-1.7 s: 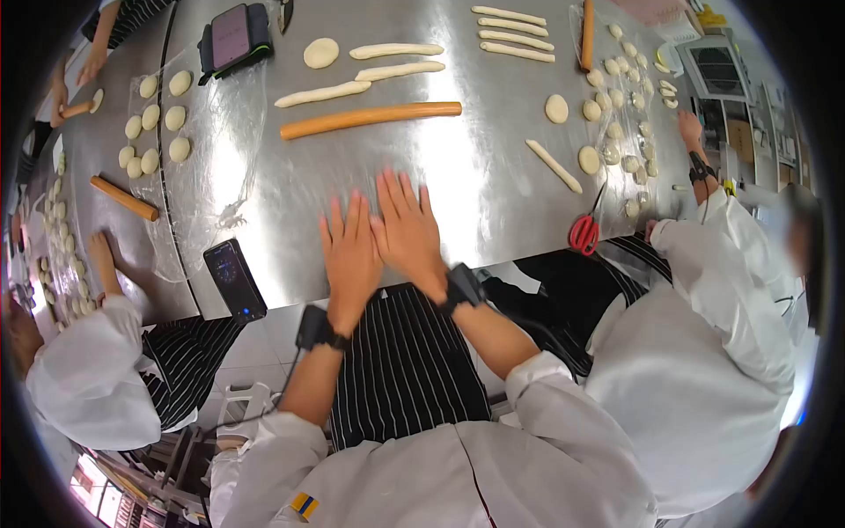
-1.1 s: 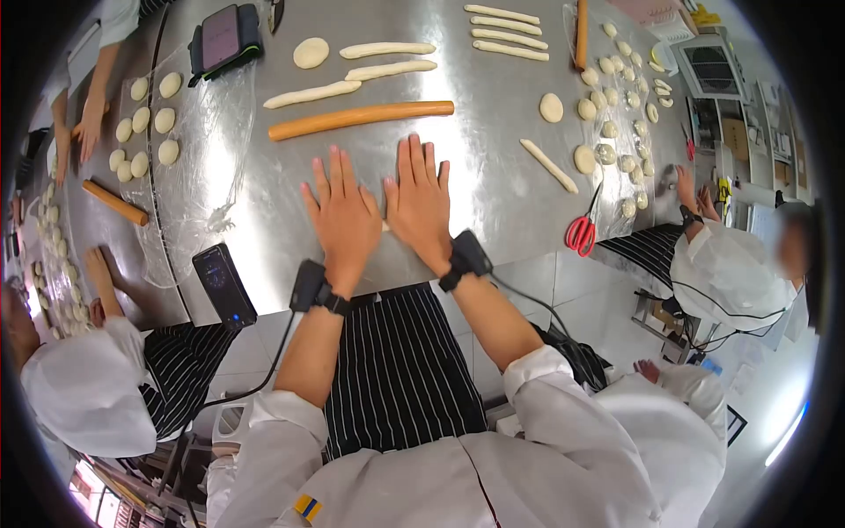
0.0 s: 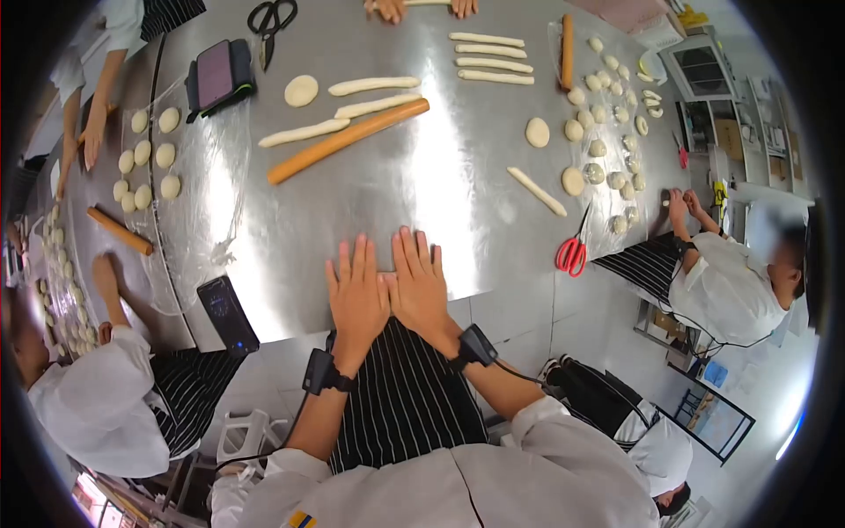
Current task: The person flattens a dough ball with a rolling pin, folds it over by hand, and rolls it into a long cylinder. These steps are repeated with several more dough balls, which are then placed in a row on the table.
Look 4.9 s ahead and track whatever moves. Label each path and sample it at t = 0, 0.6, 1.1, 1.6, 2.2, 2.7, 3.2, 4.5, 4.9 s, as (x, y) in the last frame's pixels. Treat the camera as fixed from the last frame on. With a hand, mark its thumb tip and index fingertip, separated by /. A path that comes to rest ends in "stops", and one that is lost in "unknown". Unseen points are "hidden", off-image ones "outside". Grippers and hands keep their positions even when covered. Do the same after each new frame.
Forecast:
wooden rolling pin: (347, 137) (347, 137) (347, 137) (347, 137) (347, 137) (347, 137) (347, 137) (350, 180) (357, 260)
rolled dough strip: (388, 275) (389, 286) (397, 284) (506, 230) (521, 202) stops
piece of dough: (537, 132) (537, 132) (537, 132) (537, 132) (537, 132) (533, 134) (355, 259) (358, 254) (365, 255)
left hand: (380, 275)/(365, 244) (377, 297)/(367, 267) (386, 295)/(380, 271) (476, 229)/(486, 210) (474, 178)/(469, 141) (362, 275)/(362, 254) (311, 262)/(311, 244) (286, 191)/(259, 156) (315, 264)/(307, 246)
right hand: (389, 273)/(399, 237) (395, 293)/(405, 254) (413, 283)/(411, 265) (520, 253)/(521, 234) (559, 152)/(578, 133) (523, 140)/(535, 126) (345, 269)/(354, 236) (407, 176)/(403, 156) (398, 261)/(393, 232)

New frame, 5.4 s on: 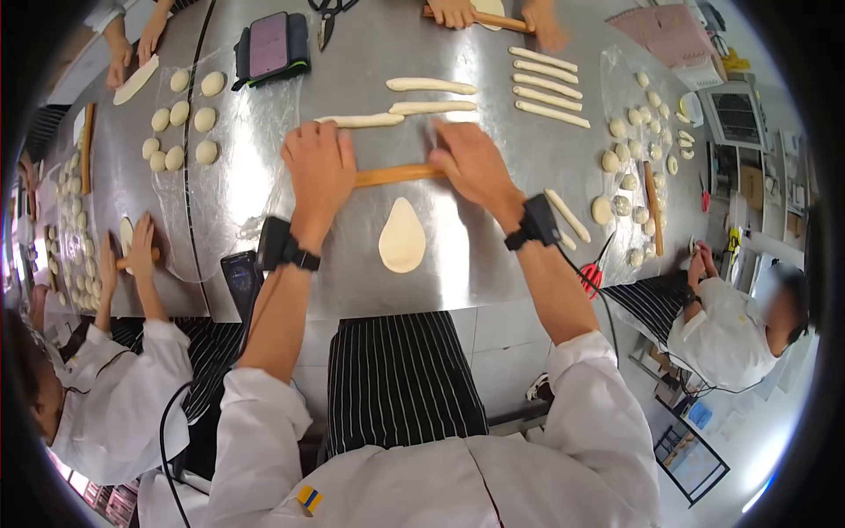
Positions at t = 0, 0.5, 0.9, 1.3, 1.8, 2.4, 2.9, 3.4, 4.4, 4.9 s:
wooden rolling pin: (392, 174) (397, 210) (396, 237) (403, 296) (396, 262) (401, 192) (399, 252) (400, 309) (446, 126) (446, 126)
piece of dough: (401, 238) (401, 238) (401, 237) (402, 247) (403, 245) (403, 240) (403, 238) (402, 247) (404, 252) (405, 275)
left hand: (343, 141)/(330, 119) (352, 197)/(343, 183) (361, 226)/(362, 191) (363, 312)/(372, 290) (363, 273)/(365, 247) (367, 179)/(356, 174) (367, 237)/(364, 202) (357, 322)/(367, 302) (405, 219)/(402, 200) (400, 266)/(401, 256)
right hand: (435, 156)/(441, 122) (450, 219)/(446, 202) (425, 208)/(437, 171) (437, 317)/(453, 283) (438, 257)/(454, 222) (439, 203)/(434, 178) (433, 229)/(445, 189) (435, 317)/(442, 290) (407, 222)/(415, 194) (407, 273)/(413, 255)

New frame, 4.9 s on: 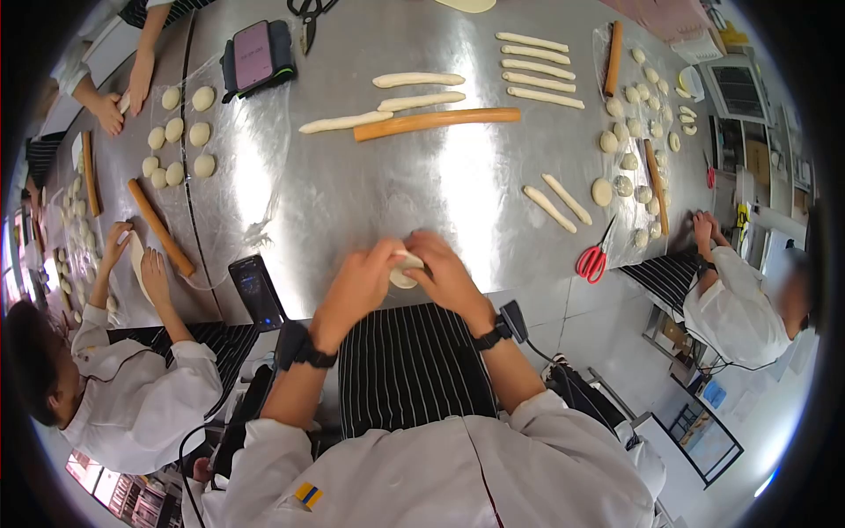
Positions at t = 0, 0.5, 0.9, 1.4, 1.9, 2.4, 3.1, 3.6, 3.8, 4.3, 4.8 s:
wooden rolling pin: (438, 119) (438, 119) (438, 119) (438, 119) (438, 119) (438, 119) (438, 119) (392, 215) (381, 235) (370, 185) (380, 206)
piece of dough: (405, 269) (383, 226) (383, 222) (381, 221) (382, 223) (381, 224) (381, 227) (381, 227) (380, 226) stops
left hand: (398, 262)/(399, 253) (341, 217)/(347, 217) (347, 230)/(333, 227) (382, 282)/(375, 250) (372, 276)/(359, 239) (377, 282)/(368, 247) (368, 269)/(364, 229) (348, 218)/(342, 184) (333, 237)/(325, 207) (304, 142)/(283, 117) (336, 223)/(323, 200)
right hand: (406, 268)/(411, 250) (404, 225)/(392, 200) (406, 257)/(399, 228) (397, 278)/(404, 243) (400, 272)/(411, 237) (401, 281)/(408, 248) (478, 163)/(486, 127) (446, 216)/(438, 199) (424, 237)/(419, 210) (416, 139)/(426, 97) (433, 214)/(437, 189)

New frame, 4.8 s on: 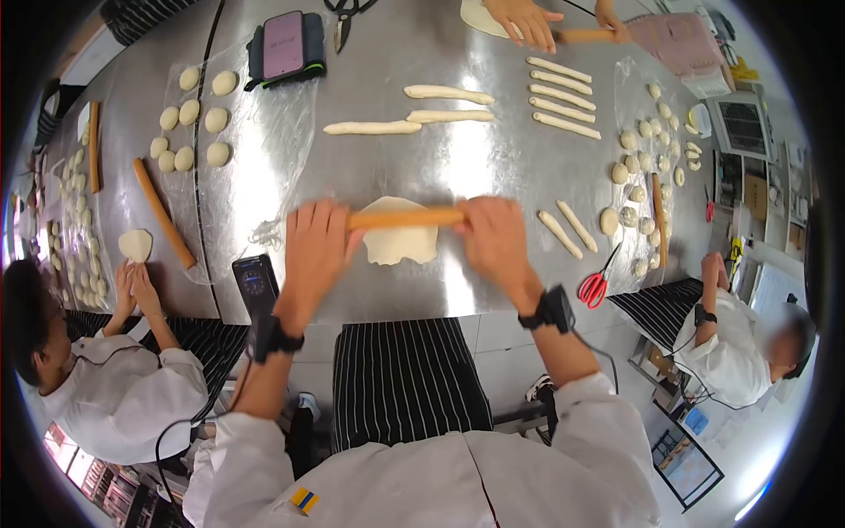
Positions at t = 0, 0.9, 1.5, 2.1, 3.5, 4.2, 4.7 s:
wooden rolling pin: (401, 218) (402, 138) stops
piece of dough: (399, 231) (395, 224) (398, 241) (397, 243) (412, 260) (424, 261) (433, 262)
left hand: (355, 230)/(344, 205) (388, 221)/(384, 184) (389, 258)/(390, 219) (395, 282)/(390, 240) (415, 267)/(407, 235) (417, 240)/(407, 206) (420, 220)/(412, 186)
right hand: (454, 231)/(460, 207) (395, 224)/(401, 181) (401, 262)/(403, 224) (397, 268)/(404, 227) (414, 260)/(425, 223) (425, 228)/(445, 191) (443, 220)/(460, 186)

